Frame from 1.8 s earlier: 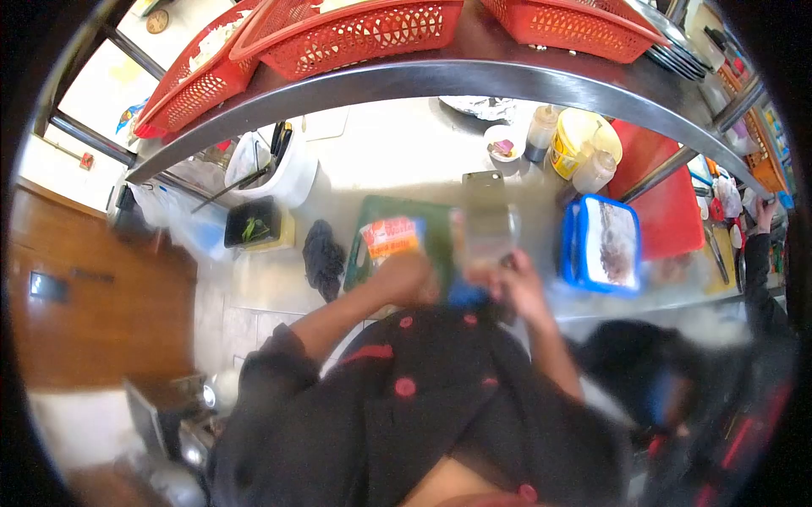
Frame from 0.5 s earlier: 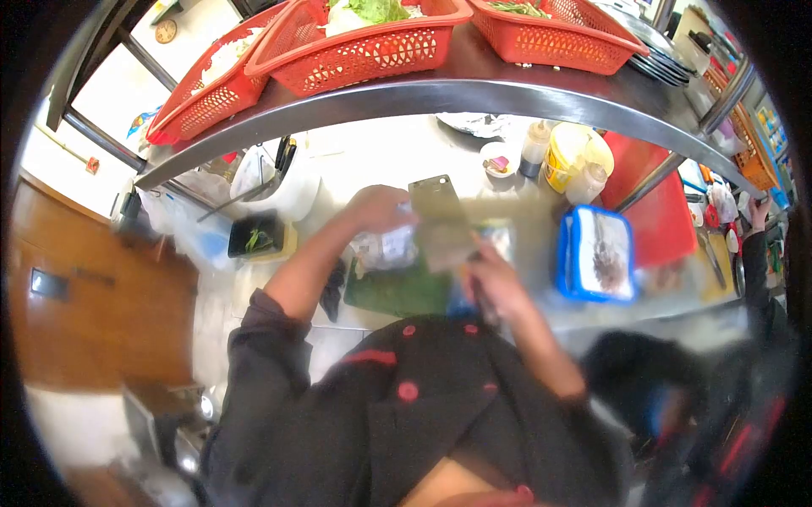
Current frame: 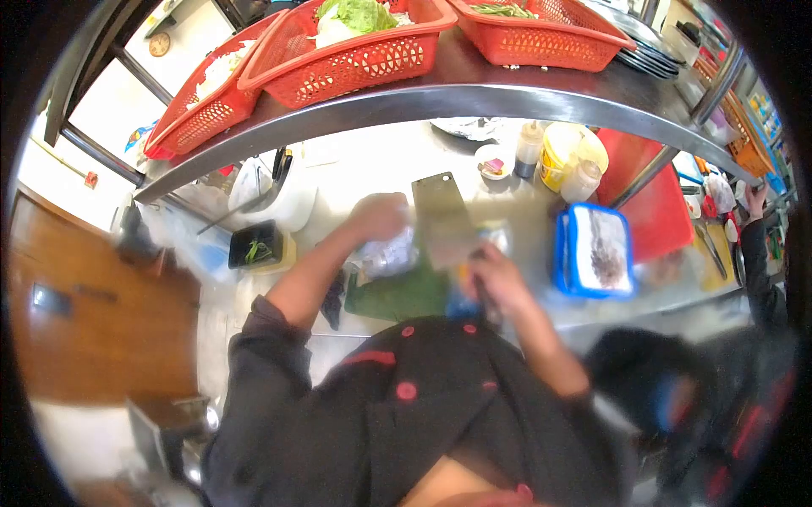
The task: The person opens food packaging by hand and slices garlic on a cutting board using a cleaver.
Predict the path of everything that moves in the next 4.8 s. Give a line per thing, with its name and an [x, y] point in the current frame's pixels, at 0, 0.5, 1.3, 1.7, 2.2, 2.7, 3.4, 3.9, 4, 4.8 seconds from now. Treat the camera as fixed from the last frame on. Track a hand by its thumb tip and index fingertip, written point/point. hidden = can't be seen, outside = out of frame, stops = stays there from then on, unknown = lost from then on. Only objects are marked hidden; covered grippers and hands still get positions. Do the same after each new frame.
metal cleaver: [448, 228] [445, 228] [434, 225] [447, 222] [446, 228] [379, 241] [366, 252] [388, 252] [365, 245] [391, 255]
clear food packet with orange label: [387, 251] [378, 249] [377, 252] [387, 239] [393, 229] [397, 222] [392, 229] [396, 228] stops
left hand: [405, 216]/[400, 209] [397, 215]/[394, 212] [396, 217]/[391, 216] [402, 202]/[398, 201] [352, 221]/[352, 223] [384, 252]/[380, 254] [361, 267]/[361, 265] stops
right hand: [469, 263]/[466, 252] [468, 264]/[468, 257] [454, 257]/[452, 249] [471, 255]/[468, 249] [464, 272]/[465, 263] [411, 270]/[416, 259] [391, 268]/[396, 263] [416, 276]/[419, 271] [389, 259]/[392, 254] [418, 278]/[422, 272]

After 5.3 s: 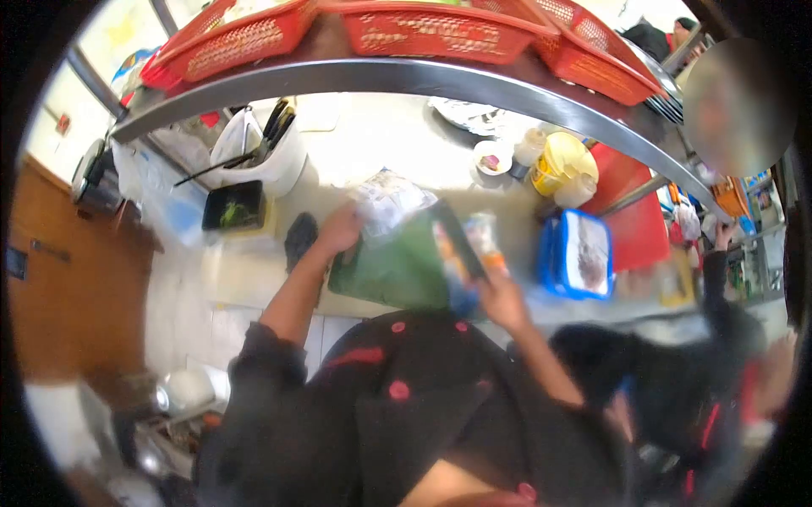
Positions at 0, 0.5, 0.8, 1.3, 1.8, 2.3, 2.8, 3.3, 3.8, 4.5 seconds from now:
metal cleaver: [459, 243] [517, 220] [512, 230] stops
clear food packet with orange label: [391, 202] [406, 184] [427, 218] [405, 223] [415, 217] [423, 182] [416, 204] [438, 218] stops
left hand: [368, 216]/[356, 215] [398, 182]/[400, 185] [436, 217]/[437, 220] [370, 184]/[373, 185] [361, 157]/[371, 169] [375, 109]/[380, 121] [360, 189]/[369, 195] [363, 225]/[371, 237] [340, 245]/[338, 251] [283, 276]/[286, 279]
right hand: [481, 284]/[484, 273] [506, 276]/[510, 267] [436, 244]/[442, 216] [416, 245]/[423, 246] [423, 246]/[424, 243] [456, 209]/[457, 211] [448, 223]/[450, 228] [712, 134]/[725, 118] unknown

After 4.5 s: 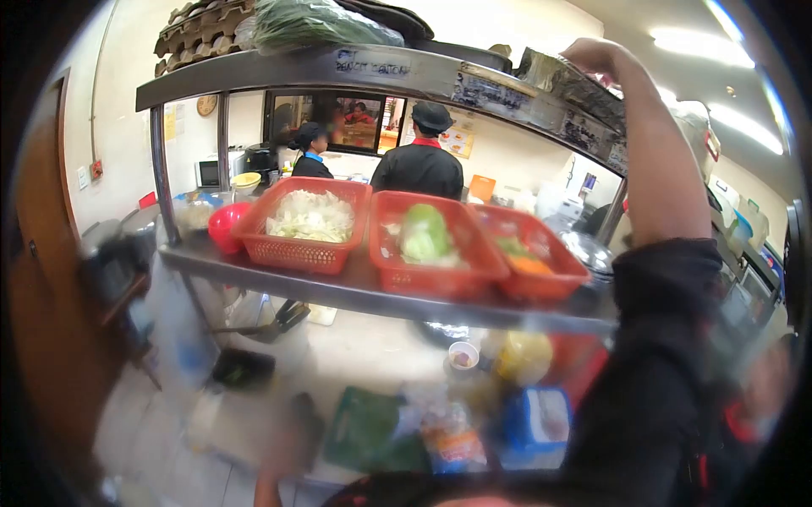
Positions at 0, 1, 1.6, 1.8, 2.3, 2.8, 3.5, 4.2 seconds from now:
roll of clear plastic bags: hidden hidden hidden hidden hidden [631, 80] [639, 66] [656, 153]
left hand: [289, 436]/[290, 439] [275, 438]/[276, 440] [269, 431]/[269, 432] [268, 429]/[267, 430] [328, 359]/[333, 332] [602, 109]/[573, 81] [618, 133]/[594, 106] [660, 128]/[622, 109]
right hand: [567, 78]/[570, 77] [586, 80]/[584, 76] [587, 90]/[587, 88] [588, 98]/[589, 95] [608, 65]/[620, 67] [626, 69]/[624, 62] [636, 72]/[642, 68] [652, 206]/[674, 187]

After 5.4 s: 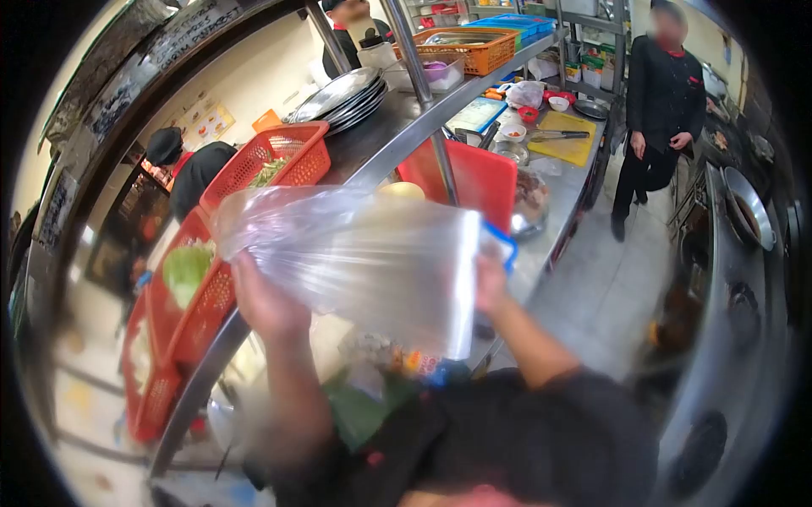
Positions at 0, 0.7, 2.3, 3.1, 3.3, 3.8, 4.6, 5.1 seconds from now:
clear plastic bag: [343, 257] [339, 319] [292, 388] [352, 394] [353, 393] [344, 394] [357, 418] [343, 406]
left hand: [240, 253]/[249, 222] [198, 320]/[207, 290] [277, 422]/[274, 398] [339, 394]/[333, 389] [317, 394]/[320, 392] [333, 408]/[329, 407] [352, 434]/[354, 430] [339, 428]/[338, 419]
right hand: [483, 255]/[451, 247] [447, 254]/[443, 236] unknown

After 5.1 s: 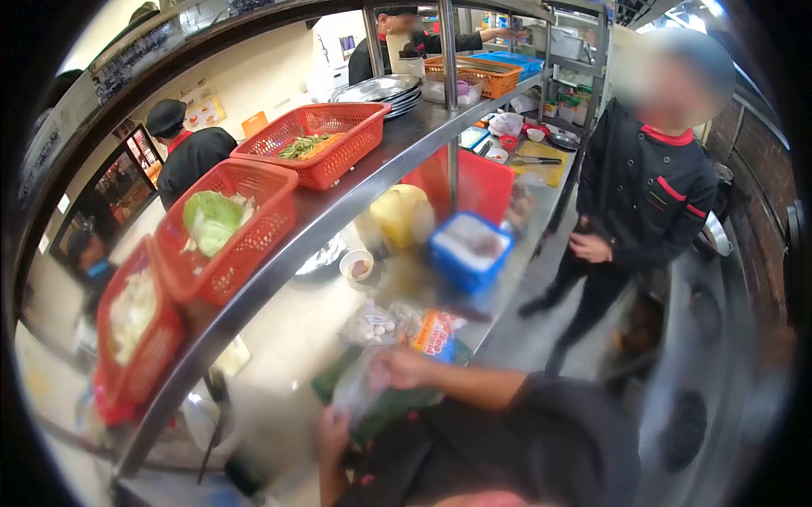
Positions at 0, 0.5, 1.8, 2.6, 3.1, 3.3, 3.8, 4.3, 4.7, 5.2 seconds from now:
clear plastic bag: [357, 385] [367, 388] [363, 405] [357, 398] [362, 392] [366, 393] [367, 413] [338, 409] [297, 388] [281, 397]
left hand: [346, 415]/[343, 406] [350, 418]/[350, 413] [347, 417]/[348, 405] [354, 416]/[353, 406] [344, 405]/[344, 393] [343, 406]/[342, 393] [340, 421]/[347, 415] [310, 407]/[319, 397] [281, 412]/[276, 406] [267, 421]/[255, 418]
right hand: [370, 360]/[365, 362] [379, 372]/[376, 376] [375, 397]/[373, 391] [369, 402]/[369, 395] [379, 385]/[381, 387] [382, 381]/[385, 390] [389, 394]/[384, 390] [352, 402]/[354, 396] [313, 381]/[302, 367] [291, 384]/[287, 368]

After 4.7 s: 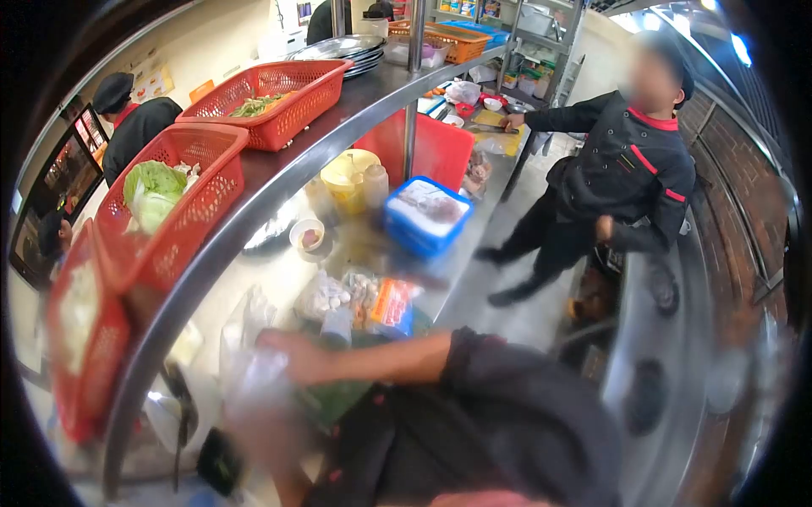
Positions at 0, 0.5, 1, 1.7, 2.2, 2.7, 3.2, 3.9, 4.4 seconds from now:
clear plastic bag: [258, 374] [243, 387] [289, 386] [247, 387] [233, 388] [260, 382] [264, 381] [273, 385] [271, 387]
left hand: [244, 403]/[238, 396] [231, 414]/[218, 412] [267, 400]/[273, 386] [251, 402]/[255, 395] [254, 396]/[258, 395] [251, 400]/[250, 397] [257, 403]/[250, 400] [256, 412]/[230, 415] [246, 416]/[224, 417]
right hand: [273, 366]/[260, 351] [251, 373]/[245, 354] [302, 363]/[304, 357] [266, 391]/[268, 390] [279, 392]/[281, 388] [318, 378]/[320, 373] [344, 327]/[337, 322] unknown

